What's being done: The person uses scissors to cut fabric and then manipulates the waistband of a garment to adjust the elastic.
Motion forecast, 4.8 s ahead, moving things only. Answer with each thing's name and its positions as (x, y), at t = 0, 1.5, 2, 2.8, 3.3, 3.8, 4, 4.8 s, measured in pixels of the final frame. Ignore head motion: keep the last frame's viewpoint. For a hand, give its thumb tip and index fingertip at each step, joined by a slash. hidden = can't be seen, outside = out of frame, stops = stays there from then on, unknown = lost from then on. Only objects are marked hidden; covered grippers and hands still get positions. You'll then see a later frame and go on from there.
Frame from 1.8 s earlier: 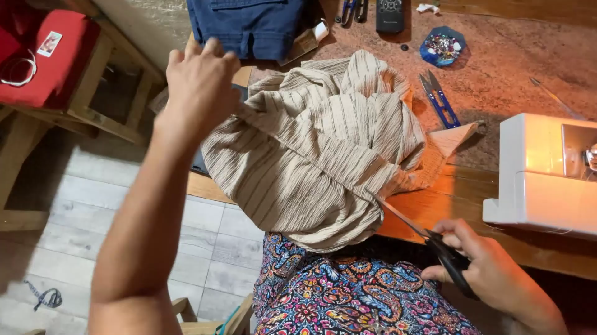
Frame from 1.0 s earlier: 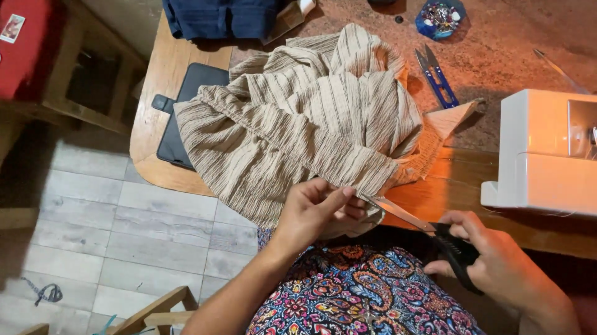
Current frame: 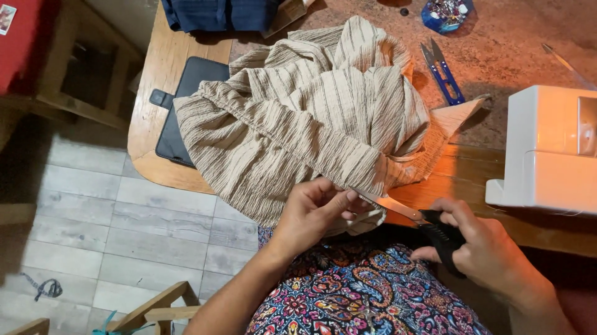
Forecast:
black-handled scissors: (424, 221) (407, 221) (409, 223) (410, 223) (424, 227) (402, 217) stops
left hand: (353, 197)/(357, 199) (338, 189)/(339, 199) (338, 193)/(341, 198) (305, 166)/(300, 193) (331, 182)/(336, 193) (325, 185)/(324, 191) (323, 184)/(325, 190) (329, 184)/(327, 192)
right hand: (416, 262)/(431, 209) (397, 266)/(411, 202) (396, 268)/(409, 205) (402, 264)/(417, 208) (413, 271)/(430, 217) (392, 261)/(410, 199) (389, 259)/(407, 200) (390, 259)/(407, 203)

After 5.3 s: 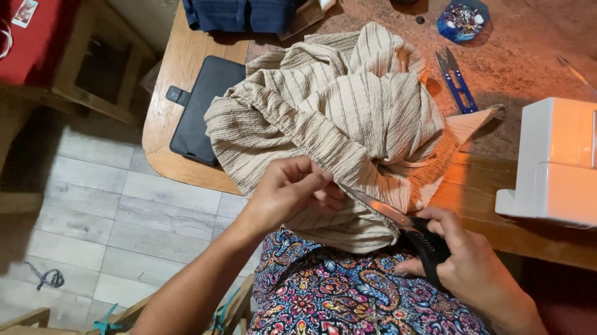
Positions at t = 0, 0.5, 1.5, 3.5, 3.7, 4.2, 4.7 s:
black-handled scissors: (412, 226) (395, 214) (394, 218) (592, 112) (478, 219) (440, 241) (443, 247)
beige striped garment: (327, 132) (327, 132) (327, 133) (362, 43) (330, 129) (332, 138) (338, 126)
left hand: (331, 175)/(333, 188) (326, 179)/(329, 189) (332, 181)/(334, 192) outside (196, 49)/(191, 39) (200, 77)/(197, 49) (365, 223)/(370, 224)
right hand: (401, 273)/(419, 214) (382, 263)/(405, 201) (385, 262)/(406, 210) (581, 153)/(554, 140) (464, 252)/(481, 208) (430, 283)/(445, 240) (434, 289)/(450, 241)

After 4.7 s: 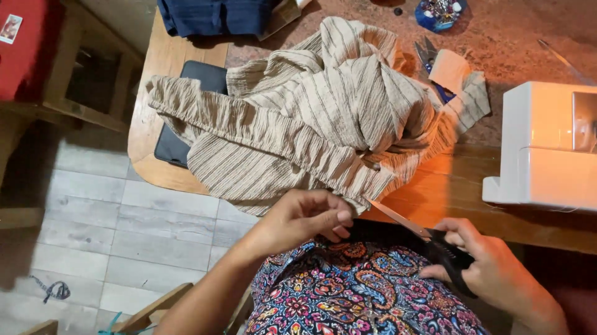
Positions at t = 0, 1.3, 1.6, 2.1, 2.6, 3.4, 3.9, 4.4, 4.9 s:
black-handled scissors: (431, 238) (408, 223) (413, 229) (415, 229) (412, 229) (408, 229) (403, 225) (401, 227) (387, 217)
left hand: (345, 218)/(351, 219) (344, 200)/(361, 208) (346, 202)/(357, 212) (347, 202)/(357, 211) (350, 207)/(358, 217) (337, 202)/(345, 214) (338, 206)/(347, 215) (315, 191)/(319, 202) (316, 199)/(324, 209)
right hand: (424, 280)/(438, 232) (397, 267)/(418, 209) (403, 273)/(421, 213) (405, 272)/(420, 217) (402, 271)/(417, 218) (397, 272)/(412, 217) (394, 270)/(408, 212) (395, 271)/(407, 214) (379, 266)/(393, 200)

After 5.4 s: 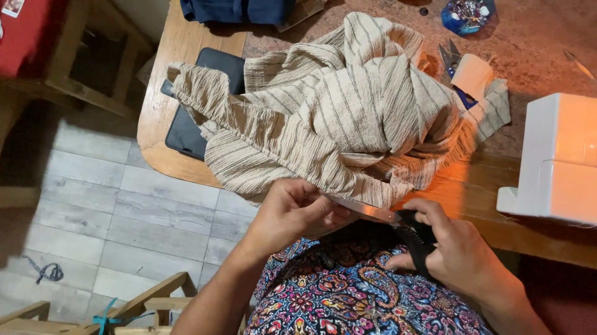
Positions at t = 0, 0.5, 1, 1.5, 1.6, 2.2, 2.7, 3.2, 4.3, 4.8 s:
black-handled scissors: (399, 221) (401, 223) (402, 223) (393, 215) (387, 212) (387, 212) (382, 209) (389, 216) (371, 203) (379, 207)
left hand: (338, 201)/(345, 212) (334, 203)/(334, 213) (319, 191)/(319, 199) (320, 192)/(320, 200) (322, 194)/(321, 202) (319, 191)/(321, 201) (318, 194)/(323, 200) (307, 183)/(297, 194) (310, 189)/(310, 191) (305, 183)/(301, 186)
right hand: (390, 269)/(404, 206) (393, 265)/(405, 208) (392, 274)/(408, 209) (383, 265)/(398, 197) (380, 261)/(395, 196) (380, 253)/(393, 198) (376, 253)/(389, 194) (381, 262)/(394, 201) (364, 250)/(375, 187) (372, 250)/(381, 193)

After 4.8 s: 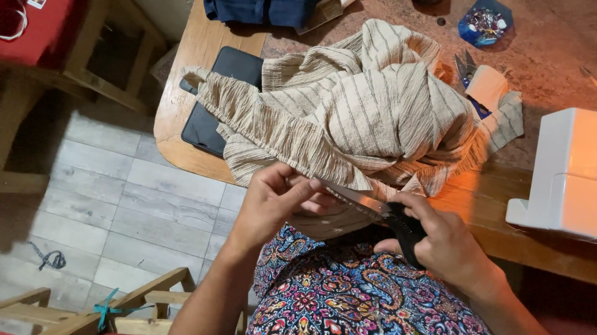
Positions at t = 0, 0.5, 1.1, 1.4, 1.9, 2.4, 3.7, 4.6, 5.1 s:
left hand: (319, 183)/(314, 186) (313, 181)/(310, 189) (321, 188)/(321, 192) (322, 186)/(314, 190) (318, 181)/(302, 190) (322, 182)/(316, 187) (305, 177)/(308, 189) (314, 185)/(307, 187) (316, 183)/(297, 190)
right hand: (379, 253)/(391, 198) (367, 254)/(384, 191) (372, 253)/(389, 189) (376, 253)/(392, 199) (374, 256)/(395, 189) (377, 253)/(394, 201) (387, 258)/(400, 205) (379, 259)/(390, 200) (384, 266)/(390, 200)

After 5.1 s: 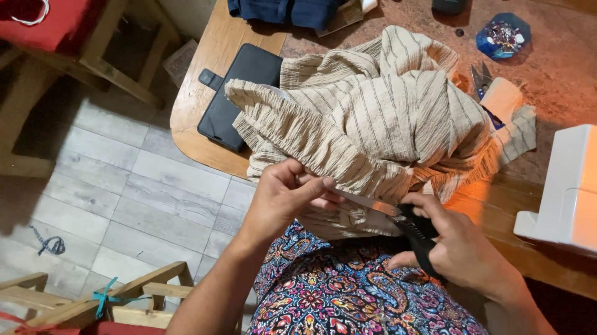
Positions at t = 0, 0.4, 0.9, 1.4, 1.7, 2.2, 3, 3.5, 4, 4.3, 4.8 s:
black-handled scissors: (401, 214) (400, 214) (395, 211) (398, 212) (399, 214) (393, 212) (399, 218) (392, 210) (391, 206) stops
left hand: (332, 182)/(313, 188) (331, 183)/(310, 187) (329, 182)/(310, 189) (332, 186)/(320, 191) (333, 185)/(323, 191) (333, 192)/(330, 195) (317, 173)/(311, 187) (323, 179)/(316, 191) (325, 183)/(320, 190) (324, 183)/(324, 191) (328, 188)/(333, 190)
right hand: (392, 269)/(401, 205) (392, 264)/(400, 205) (390, 266)/(399, 200) (393, 263)/(402, 204) (394, 263)/(405, 205) (387, 266)/(398, 202) (393, 264)/(404, 208) (382, 263)/(394, 195) stops

